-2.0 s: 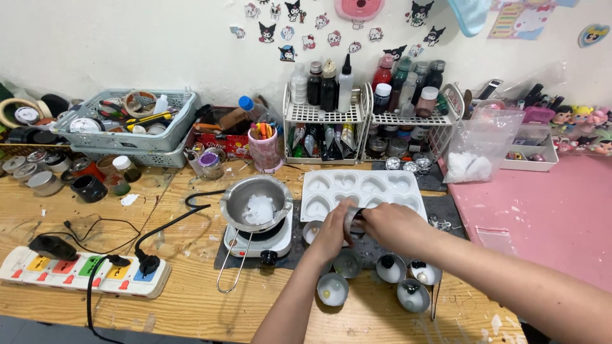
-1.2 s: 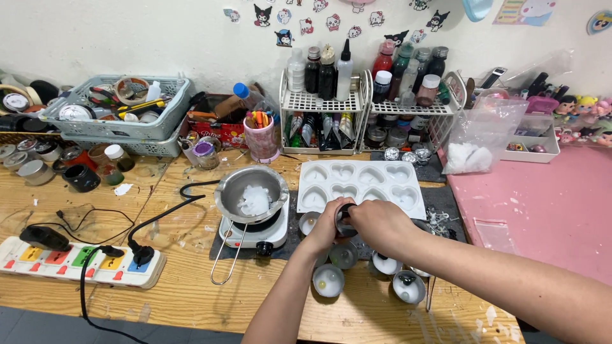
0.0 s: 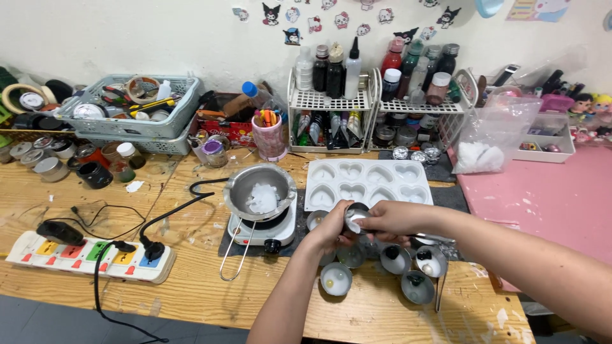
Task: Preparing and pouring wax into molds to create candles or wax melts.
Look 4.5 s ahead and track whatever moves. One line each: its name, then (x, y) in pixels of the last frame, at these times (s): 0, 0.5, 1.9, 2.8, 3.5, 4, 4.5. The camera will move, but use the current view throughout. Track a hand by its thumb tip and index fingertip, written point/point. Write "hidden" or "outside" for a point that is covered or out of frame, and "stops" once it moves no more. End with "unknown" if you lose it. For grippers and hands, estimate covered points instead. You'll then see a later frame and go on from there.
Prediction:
small metal cup: (357, 217) (359, 212) (358, 216) (347, 198) (349, 202) stops
metal spoon: (375, 226) (297, 165) (280, 174) (356, 176) (362, 201) (359, 202) (355, 203)
left hand: (350, 200)/(356, 223) (347, 194)/(353, 223) (341, 188)/(358, 213) (324, 187)/(352, 193) (330, 186)/(354, 190) (331, 189)/(354, 191) (325, 187)/(351, 191)
right hand: (357, 223)/(377, 238) (288, 169)/(309, 189) (270, 183)/(296, 176) (365, 182)/(366, 177) (377, 205)/(382, 200) (384, 210)/(385, 204) (387, 214)/(381, 205)

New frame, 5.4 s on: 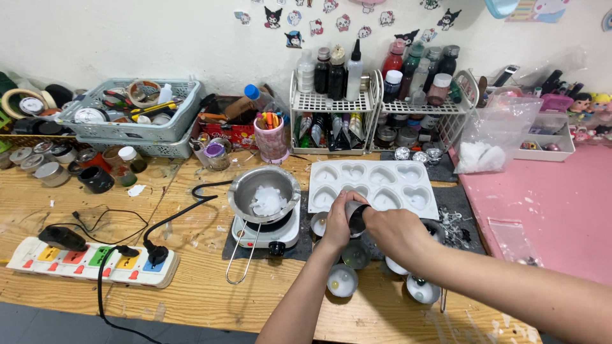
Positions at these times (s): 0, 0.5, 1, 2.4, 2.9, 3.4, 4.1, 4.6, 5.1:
small metal cup: (355, 217) (362, 218) (365, 219) hidden (342, 203) (348, 202) (348, 204) (348, 202) (348, 208)
metal spoon: (360, 218) (367, 217) (373, 220) (280, 182) (313, 171) (359, 198) (358, 207) (352, 201) (354, 213)
left hand: (341, 192)/(364, 206) (348, 194)/(370, 211) (353, 198)/(373, 212) (334, 194)/(347, 193) (325, 186)/(347, 187) (331, 188)/(353, 191) (326, 192)/(348, 189) (329, 194)/(350, 188) (329, 192)/(353, 194)
right hand: (380, 225)/(383, 224) (368, 224)/(377, 233) (367, 224)/(382, 243) (272, 193)/(298, 194) (326, 179)/(323, 175) (391, 208)/(388, 203) (381, 215)/(382, 210) (376, 213)/(376, 209) (379, 209)/(378, 202)

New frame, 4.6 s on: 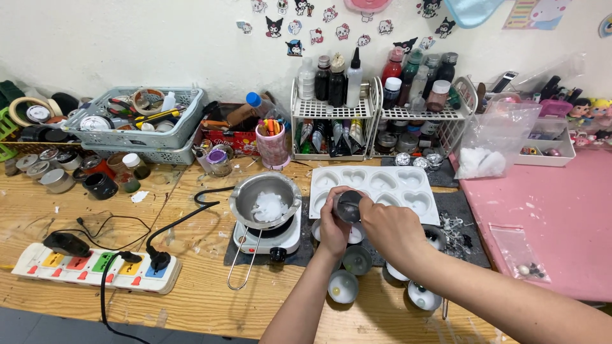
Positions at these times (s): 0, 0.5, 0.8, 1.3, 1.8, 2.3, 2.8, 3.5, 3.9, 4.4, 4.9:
small metal cup: (348, 206) (348, 212) (350, 212) (349, 207) (352, 211) (355, 221) (357, 224) (356, 225) (362, 224) (359, 224) (350, 216)
metal spoon: (352, 204) (354, 217) (357, 211) (353, 205) (356, 206) (357, 215) (358, 218) (357, 218) (362, 217) (364, 215) (364, 209)
left hand: (329, 198)/(350, 192) (329, 196)/(354, 198) (329, 194)/(356, 199) (324, 195)/(350, 193) (335, 195)/(357, 203) (345, 199)/(360, 207) (352, 206)/(365, 221) (350, 204)/(362, 218) (353, 205)/(369, 214) (349, 204)/(365, 215) (335, 196)/(356, 210)
right hand: (376, 217)/(377, 213) (379, 213)/(378, 206) (386, 217)/(384, 212) (378, 221)/(379, 217) (379, 220)/(377, 215) (378, 227)/(377, 224) (379, 230)/(377, 228) (376, 228)/(375, 227) (386, 228)/(382, 228) (383, 227)/(372, 228) (392, 219)/(392, 215)

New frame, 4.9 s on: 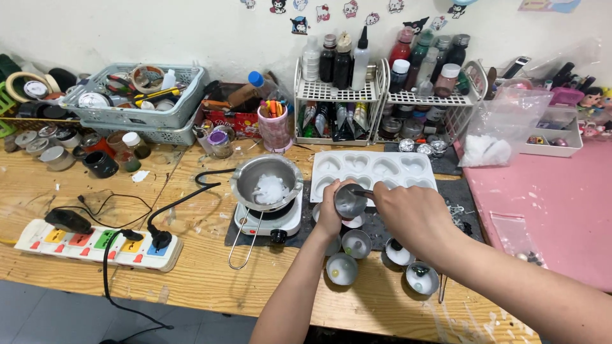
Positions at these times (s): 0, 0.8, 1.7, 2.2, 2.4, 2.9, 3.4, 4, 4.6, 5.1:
small metal cup: (349, 201) (353, 204) (356, 208) (359, 217) (362, 215) (362, 206) (357, 202) (342, 202) stops
metal spoon: (363, 194) (357, 199) (359, 206) (359, 215) (361, 218) (369, 207) (366, 207) (316, 171) (274, 165) (289, 153)
left hand: (334, 180)/(355, 195) (339, 183)/(360, 192) (346, 187)/(365, 202) (359, 205)/(367, 219) (359, 202)/(370, 216) (352, 190)/(366, 200) (339, 183)/(360, 196) (319, 184)/(340, 194) (337, 187)/(345, 193) (327, 181)/(349, 192)
right hand: (391, 205)/(391, 201) (380, 210)/(380, 208) (378, 220)/(377, 222) (379, 233)/(377, 232) (381, 231)/(380, 232) (368, 215)/(380, 230) (355, 207)/(371, 227) (308, 167)/(321, 192) (263, 167)/(291, 167) (290, 158)/(297, 158)

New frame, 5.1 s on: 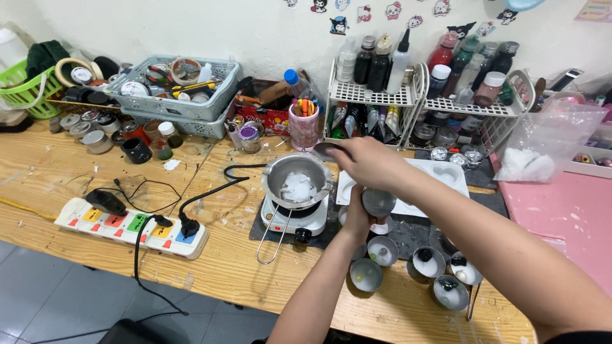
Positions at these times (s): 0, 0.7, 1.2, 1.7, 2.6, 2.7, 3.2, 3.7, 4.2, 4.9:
small metal cup: (378, 202) (384, 200) (382, 199) (389, 195) (386, 195) (386, 195) (384, 206) (390, 212) (385, 209) (392, 207)
metal spoon: (329, 150) (391, 197) (395, 198) (405, 200) (392, 197) (392, 196) (389, 207) (395, 209) (385, 212) (401, 208)
left hand: (360, 182)/(383, 196) (367, 181)/(391, 191) (363, 181)/(390, 190) (369, 184)/(397, 179) (366, 180)/(392, 180) (365, 179)/(391, 180) (366, 186)/(392, 197) (374, 188)/(398, 205) (377, 187)/(393, 199) (378, 187)/(397, 200)
right hand: (330, 155)/(335, 156) (423, 205)/(419, 197) (425, 210)/(421, 202) (420, 207)/(427, 205) (417, 213)/(418, 211) (417, 213)/(418, 211) (409, 222)/(410, 218) (408, 224)/(405, 223) (406, 228)/(403, 225) (391, 213)/(405, 231)

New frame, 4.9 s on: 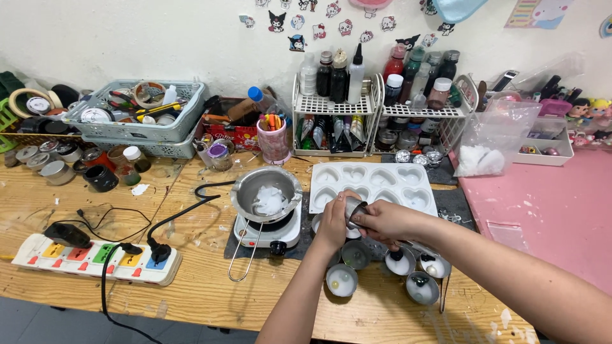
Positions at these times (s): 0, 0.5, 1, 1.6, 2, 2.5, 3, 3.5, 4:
small metal cup: (355, 211) (349, 210) (344, 210) (346, 202) (345, 202) (348, 210) (349, 219) (352, 212) hidden
metal spoon: (363, 211) (325, 191) (286, 177) (351, 208) (348, 200) (352, 212) (350, 214) (358, 213) (328, 193)
left hand: (339, 193)/(360, 203) (316, 194)/(343, 210) (324, 191)/(348, 200) (323, 194)/(346, 189) (325, 191)/(351, 188) (331, 196)/(353, 204) (344, 202)/(356, 214) (338, 195)/(353, 204) (313, 197)/(338, 206)
right hand: (354, 217)/(369, 233) (315, 188)/(326, 209) (284, 186)/(300, 181) (361, 212)/(371, 209) (372, 213)/(372, 210) (367, 224)/(363, 223) (365, 231)/(363, 229) (351, 219)/(360, 228) (324, 195)/(334, 217)

